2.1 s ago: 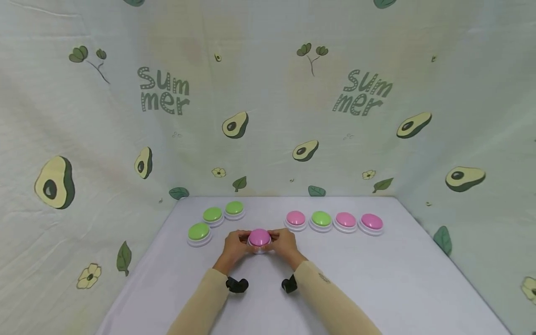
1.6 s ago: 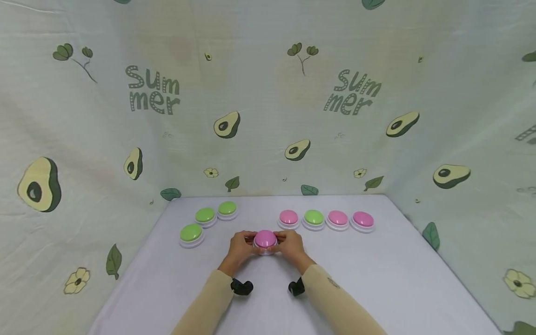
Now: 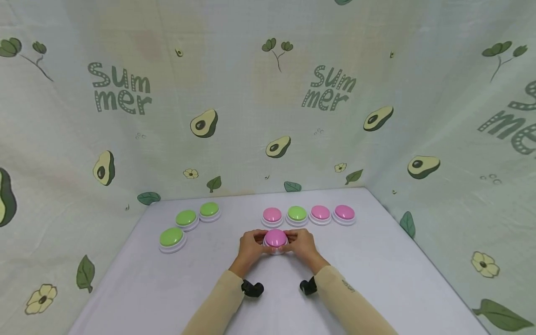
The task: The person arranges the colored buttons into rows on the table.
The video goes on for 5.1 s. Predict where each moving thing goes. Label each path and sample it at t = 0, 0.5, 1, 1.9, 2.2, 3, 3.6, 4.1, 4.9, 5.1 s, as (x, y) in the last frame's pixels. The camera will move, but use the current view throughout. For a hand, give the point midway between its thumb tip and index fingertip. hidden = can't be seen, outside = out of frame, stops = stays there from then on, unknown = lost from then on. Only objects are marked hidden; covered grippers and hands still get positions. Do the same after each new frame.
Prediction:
green button with white base: (172, 239) (172, 239) (172, 239) (172, 239) (172, 239) (168, 236) (172, 237) (184, 238) (205, 237) (209, 236)
left hand: (273, 244) (273, 244) (271, 244) (240, 242) (199, 232) (162, 239) (165, 241) (179, 241) (201, 241) (204, 240)
right hand: (283, 244) (283, 244) (282, 244) (281, 245) (280, 241) (235, 237) (213, 239) (209, 239) (211, 235) (213, 235)

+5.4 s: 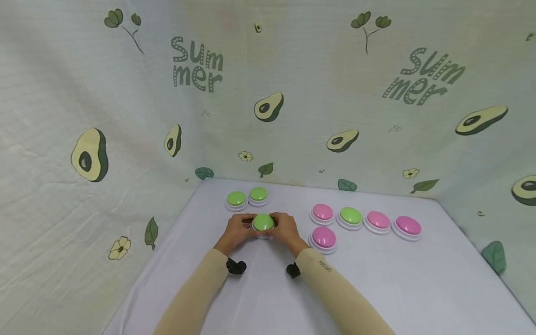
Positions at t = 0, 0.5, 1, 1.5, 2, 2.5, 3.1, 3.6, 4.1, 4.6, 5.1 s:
green button with white base: (263, 224) (264, 224) (265, 225) (266, 225) (267, 226) (268, 228) (278, 235) (294, 233) (315, 231) (335, 232) (354, 235)
left hand: (260, 227) (261, 227) (260, 227) (262, 227) (261, 229) (261, 231) (270, 238) (286, 236) (307, 234) (327, 233) (347, 238)
right hand: (267, 226) (268, 227) (267, 228) (269, 228) (270, 229) (271, 232) (282, 238) (298, 235) (320, 235) (340, 235) (358, 240)

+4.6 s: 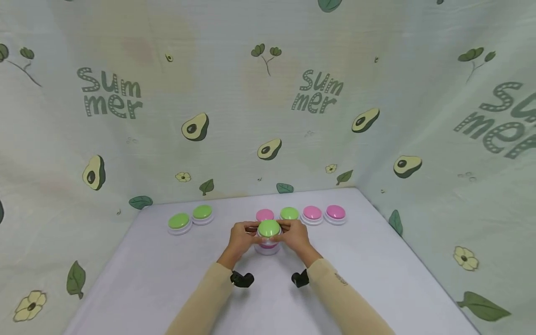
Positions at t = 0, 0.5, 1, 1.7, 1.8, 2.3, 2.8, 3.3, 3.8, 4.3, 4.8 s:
green button with white base: (269, 230) (285, 230) (295, 233) (298, 235) (299, 235) (298, 235) (298, 235) stops
left hand: (264, 233) (281, 234) (292, 237) (296, 240) (296, 239) (295, 238) (294, 238) (293, 238) (293, 240) (288, 239) (243, 229)
right hand: (275, 233) (291, 233) (300, 237) (304, 240) stops

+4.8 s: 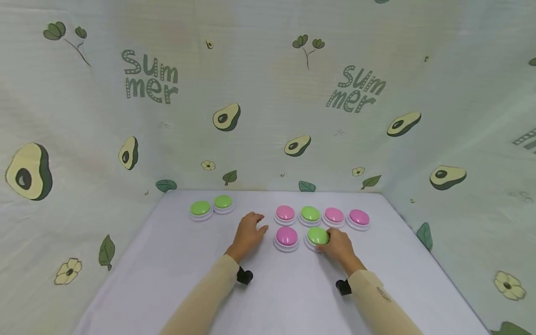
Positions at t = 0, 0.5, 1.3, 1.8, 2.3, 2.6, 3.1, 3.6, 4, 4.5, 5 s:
green button with white base: (200, 209) (200, 209) (201, 209) (205, 215) (216, 223) (224, 227) (231, 233) stops
left hand: (266, 224) (209, 210) (197, 211) (199, 216) (210, 226) (218, 229) (225, 236) stops
right hand: (325, 244) (297, 225) (250, 233) (246, 235) (243, 236) (241, 234) (236, 236) stops

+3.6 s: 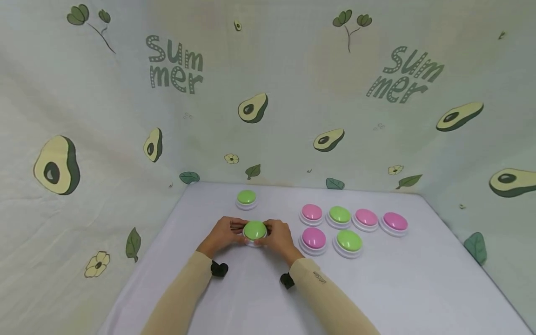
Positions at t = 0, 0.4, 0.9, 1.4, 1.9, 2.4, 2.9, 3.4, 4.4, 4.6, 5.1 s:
green button with white base: (255, 232) (255, 232) (255, 231) (257, 230) (258, 231) (259, 232) (270, 229) (287, 223) (333, 225) (340, 226) (353, 229)
left hand: (249, 236) (250, 234) (249, 234) (250, 233) (250, 234) (250, 235) (261, 231) (278, 226) (324, 226) (330, 227) (343, 230)
right hand: (259, 237) (259, 236) (259, 235) (260, 235) (261, 235) (262, 236) (274, 232) (291, 226) (338, 228) (345, 230) (358, 232)

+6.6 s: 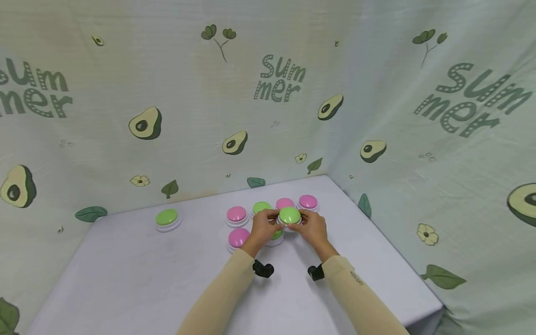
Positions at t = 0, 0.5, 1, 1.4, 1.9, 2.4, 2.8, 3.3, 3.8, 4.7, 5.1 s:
left hand: (284, 220) (289, 221) (292, 222) (294, 226) (292, 227) (293, 227) (292, 228) (292, 229) (289, 226) (213, 223) (189, 224)
right hand: (296, 221) (300, 221) (301, 223) (302, 227) (302, 228) (302, 231) (302, 230) (303, 230) (303, 231) (299, 233) (258, 214)

